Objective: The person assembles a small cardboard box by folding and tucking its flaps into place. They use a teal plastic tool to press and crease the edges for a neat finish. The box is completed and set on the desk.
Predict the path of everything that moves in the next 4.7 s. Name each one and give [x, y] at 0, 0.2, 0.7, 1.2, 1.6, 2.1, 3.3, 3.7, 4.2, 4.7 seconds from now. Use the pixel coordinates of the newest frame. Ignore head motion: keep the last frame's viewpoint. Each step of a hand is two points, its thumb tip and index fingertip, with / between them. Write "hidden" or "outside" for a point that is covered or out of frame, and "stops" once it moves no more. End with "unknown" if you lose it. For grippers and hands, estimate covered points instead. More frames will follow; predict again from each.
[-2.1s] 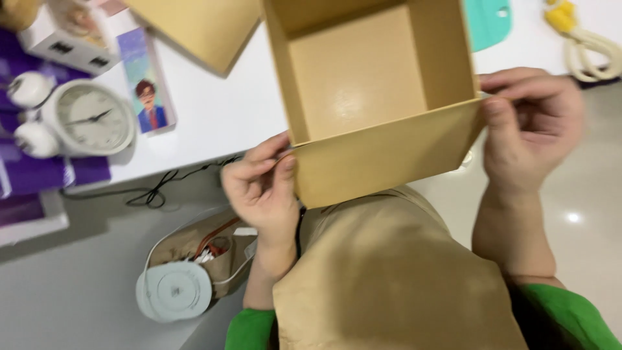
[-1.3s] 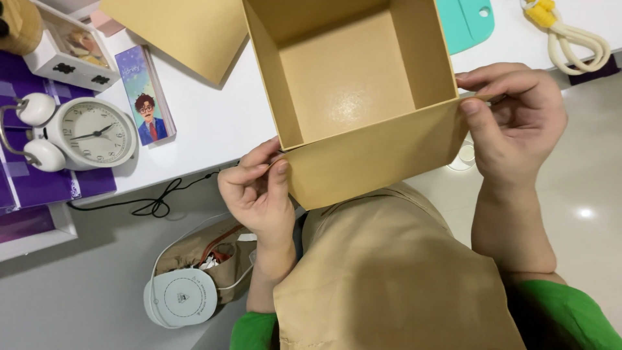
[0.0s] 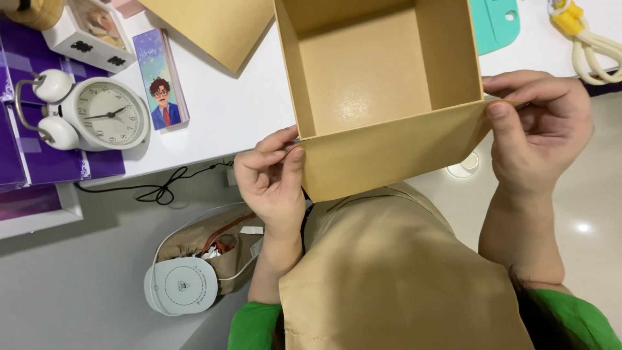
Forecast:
gold cardboard box: [384, 83] [382, 75] [382, 74] [382, 77] [380, 77] [376, 75] [375, 69] [377, 84] [383, 78] [386, 80]

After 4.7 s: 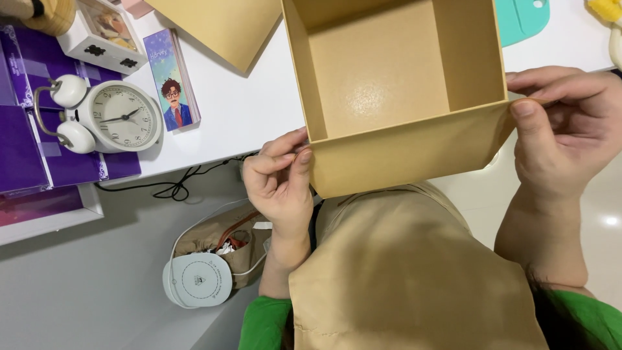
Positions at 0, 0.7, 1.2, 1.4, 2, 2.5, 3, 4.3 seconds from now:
gold cardboard box: [398, 80] [400, 81] [395, 78] [393, 69] [393, 58] [401, 62] [407, 48] [429, 28]
left hand: [306, 153]/[286, 166] [306, 152]/[286, 165] [305, 149]/[287, 164] [306, 151]/[285, 165] [302, 153]/[282, 167] [317, 149]/[284, 160] [323, 142]/[291, 154] [395, 135]/[402, 117]
right hand: [522, 98]/[544, 98] [524, 98]/[544, 98] [520, 97]/[541, 96] [508, 104]/[540, 95] [497, 102]/[531, 98] [497, 102]/[538, 99] [496, 100]/[532, 101] outside/[535, 84]

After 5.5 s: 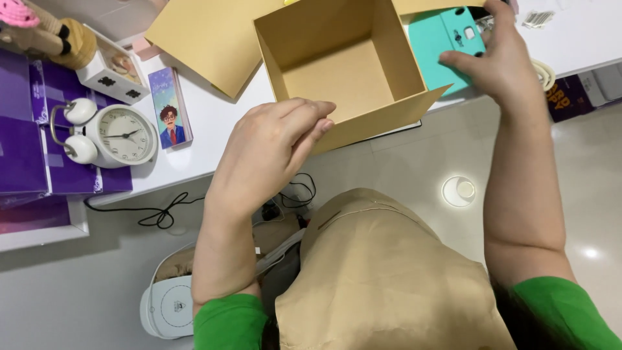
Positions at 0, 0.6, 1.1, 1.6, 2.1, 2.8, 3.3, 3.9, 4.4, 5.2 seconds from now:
gold cardboard box: [340, 68] [338, 75] [342, 88] [344, 91] [343, 91] [342, 86] [343, 80] [345, 72] [342, 69] [341, 78]
teal plastic scraper: [445, 49] [509, 131] [365, 152] [353, 155] [323, 159] [380, 146] [380, 149] [514, 68] [445, 44] [458, 59]
left hand: [327, 123]/[330, 112] [354, 130]/[347, 134] [386, 107]/[374, 132] [381, 113]/[380, 125] [381, 111]/[383, 115] [384, 106]/[378, 117] [392, 110]/[389, 111] [380, 124]/[370, 130] [377, 131]/[371, 133] [378, 143]/[371, 140]
right hand: [442, 58]/[478, 9] [522, 137]/[525, 121] [384, 157]/[365, 150] [370, 148]/[352, 151] [344, 162]/[330, 155] [398, 150]/[380, 140] [400, 137]/[379, 143] [517, 81]/[524, 54] [453, 59]/[438, 39] [408, 120]/[412, 124]

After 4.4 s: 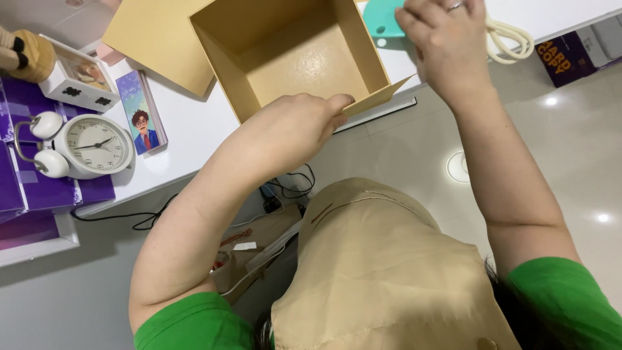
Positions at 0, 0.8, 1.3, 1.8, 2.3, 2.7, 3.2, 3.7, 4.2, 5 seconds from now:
gold cardboard box: [294, 56] [301, 65] [302, 67] [310, 86] [300, 89] [337, 96] [297, 93] [277, 87] [271, 88] [264, 56]
teal plastic scraper: [398, 17] [400, 37] stops
left hand: [337, 118]/[333, 121] [342, 130]/[335, 128] [345, 133]/[339, 131] [350, 158]/[337, 161] [350, 167]/[334, 171] [303, 159]/[309, 140] [275, 154]/[289, 152] [260, 153]/[275, 146] [305, 153]/[295, 141] [211, 118]/[211, 88]
right hand: [419, 32]/[401, 12] [381, 102]/[384, 105] [383, 102]/[386, 108] [405, 138]/[407, 125] [534, 73]/[452, 58] [410, 146]/[420, 68] [363, 159]/[380, 72] [366, 155]/[386, 61] [386, 169]/[379, 95] [342, 153]/[344, 109]

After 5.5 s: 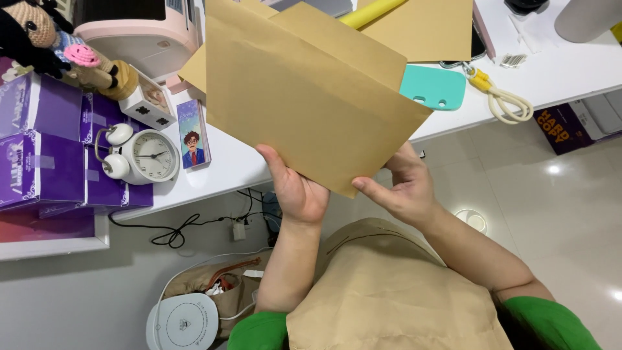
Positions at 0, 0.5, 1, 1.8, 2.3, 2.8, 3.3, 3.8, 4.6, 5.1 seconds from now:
gold cardboard box: [313, 97] [327, 96] [345, 107] [376, 110] [376, 116] [322, 102] [323, 102] [331, 104] [328, 139] [346, 141]
left hand: [261, 140]/[282, 113] [253, 139]/[279, 111] [262, 139]/[296, 115] [285, 140]/[320, 129] [288, 138]/[320, 123] [258, 125]/[292, 99] [272, 100]/[282, 88] [322, 181]/[313, 155] [334, 163]/[319, 162] [331, 165]/[318, 157]
right hand: [358, 179]/[360, 166] [315, 239]/[312, 209] [323, 215]/[321, 212] [333, 200]/[326, 188] [351, 162]/[326, 175] [384, 152]/[363, 155] [419, 105]/[403, 72] [334, 156]/[307, 119] unknown

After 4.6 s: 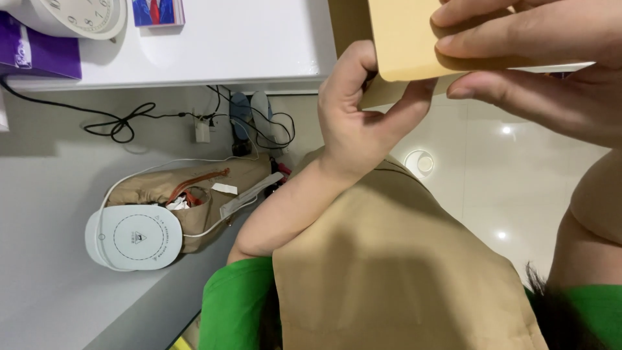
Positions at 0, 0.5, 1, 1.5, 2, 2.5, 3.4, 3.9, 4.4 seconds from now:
gold cardboard box: [437, 34] [456, 46] [449, 18] outside outside outside outside outside outside
left hand: [425, 83]/[402, 75] [406, 83]/[393, 64] [393, 80]/[398, 73] [391, 85]/[394, 77] [389, 88]/[385, 92] [388, 92]/[391, 87] [381, 75]/[373, 79] [381, 70]/[376, 68] [386, 68]/[376, 63]

